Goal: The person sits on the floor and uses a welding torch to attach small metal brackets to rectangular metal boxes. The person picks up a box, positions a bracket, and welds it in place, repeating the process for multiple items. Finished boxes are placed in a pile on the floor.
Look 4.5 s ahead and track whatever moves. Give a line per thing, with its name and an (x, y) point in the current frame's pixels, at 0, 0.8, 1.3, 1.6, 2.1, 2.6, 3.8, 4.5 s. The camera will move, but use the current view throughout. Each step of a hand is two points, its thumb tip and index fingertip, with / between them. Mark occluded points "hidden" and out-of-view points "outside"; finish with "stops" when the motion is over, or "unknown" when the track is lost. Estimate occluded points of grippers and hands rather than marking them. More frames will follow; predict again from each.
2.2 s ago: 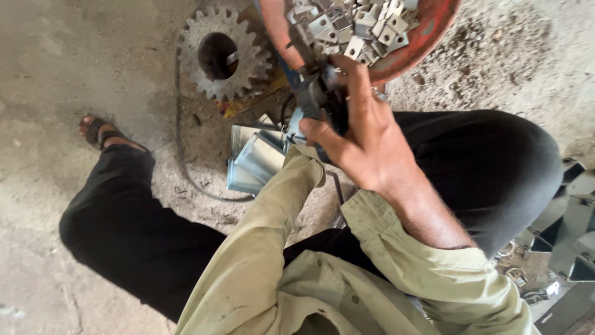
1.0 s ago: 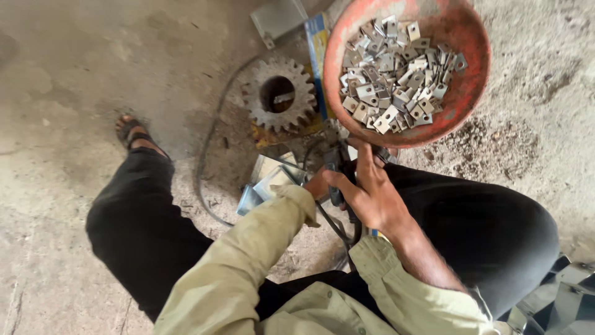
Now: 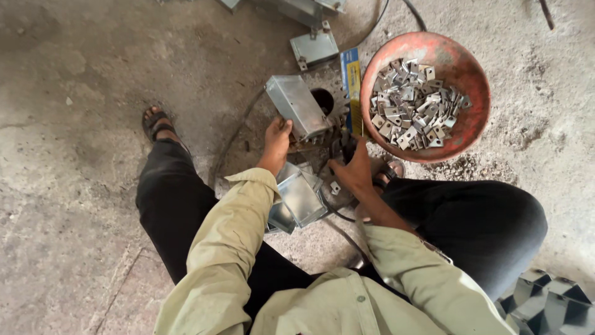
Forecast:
black welding electrode holder: (345, 147) (337, 149) (339, 147) (341, 145) (382, 117) (407, 104) (421, 104) (383, 115)
rectangular metal box with bracket: (297, 107) (291, 99) (296, 99) (299, 100) (299, 103) (317, 100) stops
thin welding rod: hidden hidden hidden hidden hidden hidden (310, 212) (296, 207)
left hand: (290, 120)/(287, 115) (295, 120)/(293, 116) (297, 120)/(296, 116) (296, 122)/(296, 119) (293, 122)/(296, 120) (333, 139)/(328, 149) (300, 214)/(296, 208) (296, 194)/(304, 185)
right hand: (330, 161)/(352, 135) (324, 163)/(343, 133) (328, 161)/(346, 134) (329, 162)/(347, 135) (384, 126)/(391, 104) (417, 109)/(414, 93) (419, 112)/(403, 112) (377, 127)/(390, 103)

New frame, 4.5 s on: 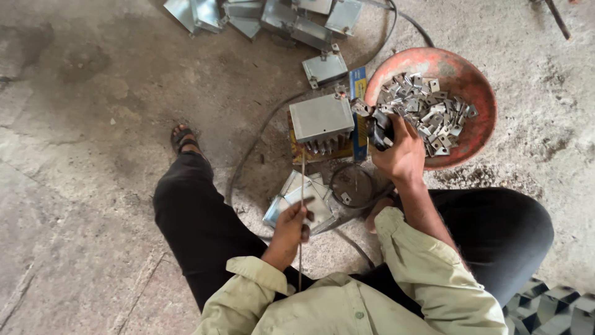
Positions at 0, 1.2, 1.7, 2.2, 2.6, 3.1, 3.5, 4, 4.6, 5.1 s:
black welding electrode holder: (379, 128) (359, 137) (355, 138) (358, 138) (353, 138) (358, 150) (437, 143) (393, 168) (386, 168) (420, 154)
thin welding rod: (302, 214) (254, 141) (257, 142) (258, 142) (257, 141) (273, 118) (395, 95) (354, 110) (361, 116) (387, 106)
left hand: (302, 202)/(310, 194) (283, 129)/(287, 108) (288, 132)/(290, 111) (287, 131)/(288, 112) (287, 132)/(289, 112) (278, 119)/(274, 105) (279, 124)/(265, 98) (273, 124)/(264, 104) (278, 124)/(273, 113) (279, 125)/(272, 114)
right hand: (374, 139)/(385, 118) (353, 160)/(352, 151) (351, 162)/(349, 151) (352, 162)/(350, 149) (350, 162)/(348, 148) (343, 177)/(347, 161) (408, 164)/(441, 138) (369, 178)/(403, 149) (364, 182)/(393, 151) (394, 165)/(416, 151)

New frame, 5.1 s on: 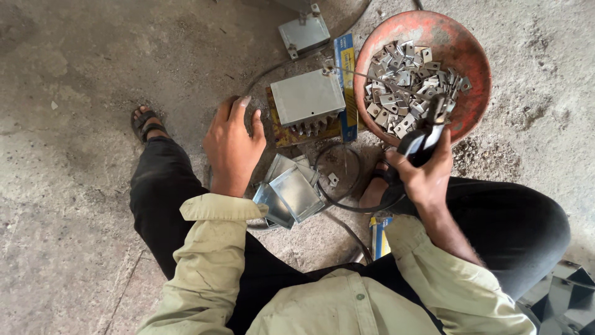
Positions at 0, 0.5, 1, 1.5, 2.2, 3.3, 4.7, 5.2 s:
black welding electrode holder: (421, 140) (381, 161) (439, 130) (374, 163) (362, 164) (359, 161) (524, 112) (507, 115)
thin welding rod: (383, 83) (351, 104) (388, 79) (347, 97) (341, 102) (339, 103) (537, 43) (503, 38)
left hand: (257, 113)/(247, 99) (258, 115)/(249, 102) (259, 117)/(249, 103) (260, 118)/(251, 104) (261, 118)/(252, 106) (265, 118)/(257, 103) (386, 120)/(389, 112) (392, 116)/(393, 108)
right hand: (391, 154)/(417, 135) (367, 174)/(389, 147) (406, 144)/(436, 123) (365, 180)/(379, 132) (353, 181)/(370, 138) (352, 180)/(367, 137) (507, 114)/(527, 90) (494, 118)/(514, 95)

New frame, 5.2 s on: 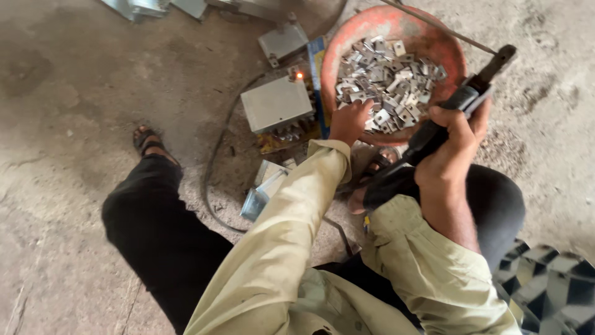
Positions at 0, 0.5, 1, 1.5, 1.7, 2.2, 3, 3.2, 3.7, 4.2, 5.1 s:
black welding electrode holder: (456, 107) (342, 134) (331, 181) (320, 195) (321, 195) (322, 196) (313, 195) (314, 194) stops
thin welding rod: (439, 27) (289, 88) (270, 119) (264, 146) (264, 147) (265, 149) (259, 149) stops
small metal bracket: hidden (231, 152) (248, 128) (250, 130) (251, 131) (250, 132) (257, 125) (259, 124) (255, 127) (256, 126) hidden
left hand: (368, 111)/(368, 103) (239, 160)/(232, 159) (249, 133)/(251, 139) (246, 135)/(251, 137) (247, 135)/(251, 138) (246, 134)/(250, 136) (252, 132)/(250, 132) (254, 131)/(253, 132) stops
right hand: (441, 112)/(462, 85) (324, 159)/(355, 114) (311, 200)/(340, 158) (307, 213)/(327, 170) (309, 214)/(328, 170) (310, 216)/(328, 170) (299, 212)/(316, 167) (301, 212)/(317, 167) (304, 211)/(319, 167) (304, 210)/(323, 165) (301, 210)/(317, 165)

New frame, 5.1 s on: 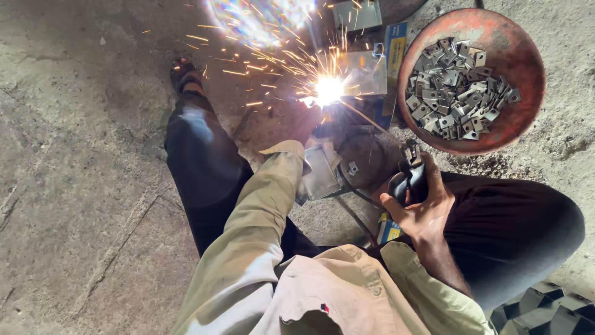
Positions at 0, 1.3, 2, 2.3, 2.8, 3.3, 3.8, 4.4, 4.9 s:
black welding electrode holder: (410, 179) (459, 181) (452, 169) (438, 172) (431, 165) stops
rectangular metal box with bracket: (353, 74) (339, 94) (336, 63) (334, 67) (336, 61) (331, 61) (331, 60) (335, 59) (336, 61)
thin welding rod: (368, 119) (462, 83) (424, 98) (414, 102) (409, 100) (413, 100) stops
small metal bracket: hidden (326, 127) (357, 77) (355, 81) hidden hidden hidden (357, 84) (357, 84)
left hand: (319, 102)/(319, 108) (287, 86)/(311, 96) (322, 84)/(322, 85) (322, 92)/(322, 89) (321, 91)/(323, 87) (315, 91)/(315, 88) (314, 88)/(318, 89) (318, 86)/(320, 89) (322, 87)/(323, 87)
right hand: (386, 193)/(421, 155) (476, 175)/(461, 170) (416, 181)/(479, 155) (408, 187)/(457, 156) (404, 182)/(455, 148) stops

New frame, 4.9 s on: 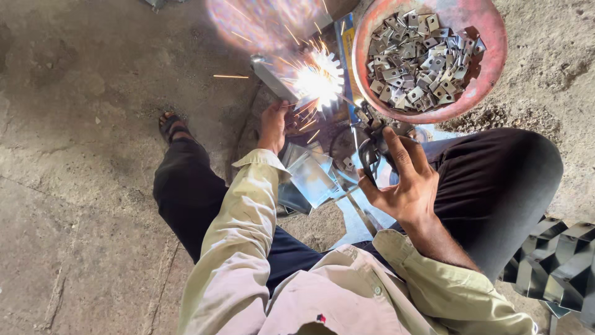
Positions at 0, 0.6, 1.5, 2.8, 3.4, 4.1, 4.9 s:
black welding electrode holder: (377, 146) (384, 145) (379, 154) (415, 142) (423, 123) (437, 112) (480, 100)
thin welding rod: (342, 97) (344, 91) hidden (372, 65) (380, 54) (395, 41) (447, 16)
plain rectangular metal box: (313, 180) (313, 180) (313, 180) (313, 180) (303, 161) (302, 80) (309, 67)
left hand: (286, 102)/(289, 101) (284, 103)/(288, 101) (284, 105)/(287, 107) (266, 123)/(262, 120) (329, 179)/(333, 166) (267, 83)/(260, 76) (375, 79)/(374, 68)
right hand: (364, 171)/(389, 125) (365, 167)/(396, 126) (362, 174)/(396, 134) (380, 158)/(441, 121) (386, 144)/(449, 103) (399, 137)/(468, 102) (423, 122)/(509, 102)

